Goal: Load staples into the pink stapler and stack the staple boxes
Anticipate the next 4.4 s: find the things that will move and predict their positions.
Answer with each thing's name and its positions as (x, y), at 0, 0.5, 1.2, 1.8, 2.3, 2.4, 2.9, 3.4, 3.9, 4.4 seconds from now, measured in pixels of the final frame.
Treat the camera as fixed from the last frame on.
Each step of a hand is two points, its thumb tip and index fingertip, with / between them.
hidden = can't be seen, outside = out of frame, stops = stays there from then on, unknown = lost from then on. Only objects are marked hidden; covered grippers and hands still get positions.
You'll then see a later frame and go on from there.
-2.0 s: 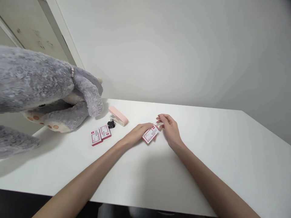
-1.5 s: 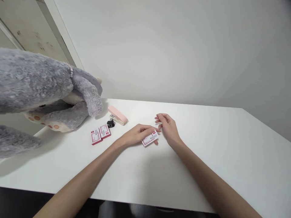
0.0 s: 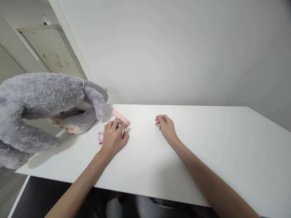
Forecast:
left hand: (125, 131)/(128, 127) (156, 137)/(157, 136) (158, 138)/(158, 141) stops
right hand: (158, 116)/(156, 119) (156, 117)/(155, 121) (148, 124)/(146, 129) (147, 124)/(143, 130) stops

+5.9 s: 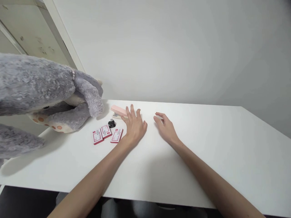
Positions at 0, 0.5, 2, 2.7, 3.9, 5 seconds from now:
pink stapler: (121, 112) (139, 116) (157, 121) (157, 120) (164, 121) (157, 124)
left hand: (143, 121)/(140, 111) (155, 128)/(159, 119) (157, 126)/(157, 118) (160, 126)/(158, 119) (163, 126)/(159, 125) (151, 126)/(155, 115)
right hand: (155, 117)/(155, 114) (160, 114)/(159, 113) (151, 120)/(151, 116) (155, 119)/(154, 116) (179, 108)/(172, 109) (168, 117)/(165, 120)

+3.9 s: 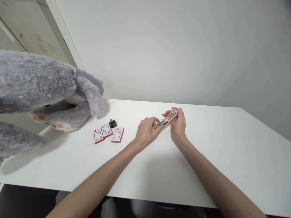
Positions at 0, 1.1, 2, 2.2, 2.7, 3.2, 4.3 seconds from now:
red and white staple box: (118, 135) (118, 135) (118, 135) (118, 135) (118, 135) (118, 135) (136, 149)
pink stapler: (165, 121) (158, 123) (156, 122) (155, 122) (155, 121) (153, 121) (168, 138)
left hand: (164, 126)/(160, 125) (152, 126)/(156, 115) (151, 125)/(155, 115) (151, 125)/(156, 115) (146, 123)/(149, 111) (145, 130)/(145, 119) (136, 157)/(130, 140)
right hand: (180, 108)/(173, 109) (169, 117)/(166, 120) (161, 122)/(159, 119) (160, 123)/(157, 121) (159, 123)/(158, 118) (158, 126)/(158, 119) (199, 131)/(195, 131)

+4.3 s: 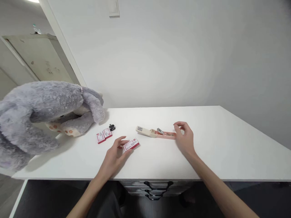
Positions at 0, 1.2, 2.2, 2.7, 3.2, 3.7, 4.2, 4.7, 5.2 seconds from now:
red and white staple box: (132, 145) (148, 148) (147, 151) (147, 150) stops
left hand: (130, 148)/(126, 137) (138, 154)/(141, 145) (140, 156)/(144, 151) (137, 155)/(144, 150) (141, 158)/(144, 151) (143, 157)/(144, 152) (141, 154)/(140, 146) (138, 153)/(142, 150) (140, 154)/(140, 154)
right hand: (176, 125)/(174, 126) (155, 148)/(153, 148) (155, 150)/(152, 152) (155, 149)/(153, 150) (155, 149)/(153, 150) (155, 148)/(153, 149) (154, 147)/(155, 148) (155, 146)/(156, 148) (153, 150)/(154, 152)

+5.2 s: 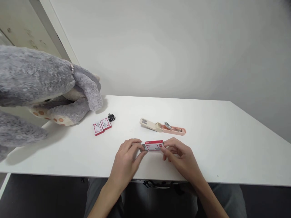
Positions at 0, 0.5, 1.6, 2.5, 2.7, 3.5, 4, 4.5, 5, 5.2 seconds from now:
red and white staple box: (154, 145) (158, 141) (159, 144) (155, 151) (153, 147) (112, 129) stops
small strip of metal staples: hidden (142, 142) hidden hidden hidden hidden (150, 145) (156, 147) (161, 135) (164, 130)
left hand: (144, 151)/(144, 151) (140, 148)/(141, 149) (145, 148)/(144, 154) (150, 156)/(150, 161) (147, 151)/(146, 157) (128, 137)/(132, 136) (144, 133)/(153, 134) (155, 134)/(167, 137) (146, 119)/(141, 114) (149, 118)/(145, 115)
right hand: (162, 148)/(162, 150) (166, 142)/(166, 143) (167, 142)/(168, 141) (163, 148)/(159, 143) (164, 145)/(161, 138) (164, 146)/(161, 143) (164, 148)/(161, 140) (161, 150)/(158, 147) (175, 138)/(172, 134) (176, 129)/(172, 127)

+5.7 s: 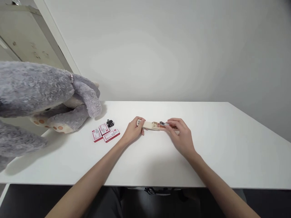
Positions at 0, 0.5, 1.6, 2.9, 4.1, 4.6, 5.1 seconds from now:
pink stapler: (157, 126) (157, 127) (157, 128) (158, 125) (163, 129) stops
left hand: (146, 119)/(145, 123) (145, 120)/(146, 124) (145, 120)/(146, 124) (144, 119)/(145, 122) (159, 134)/(157, 128) (159, 136)/(158, 132) (160, 136)/(157, 126)
right hand: (168, 126)/(166, 124) (168, 127)/(165, 126) (166, 129)/(165, 128) (170, 126)/(170, 118) (170, 126)/(169, 119) (164, 132)/(161, 126) (162, 134)/(162, 124)

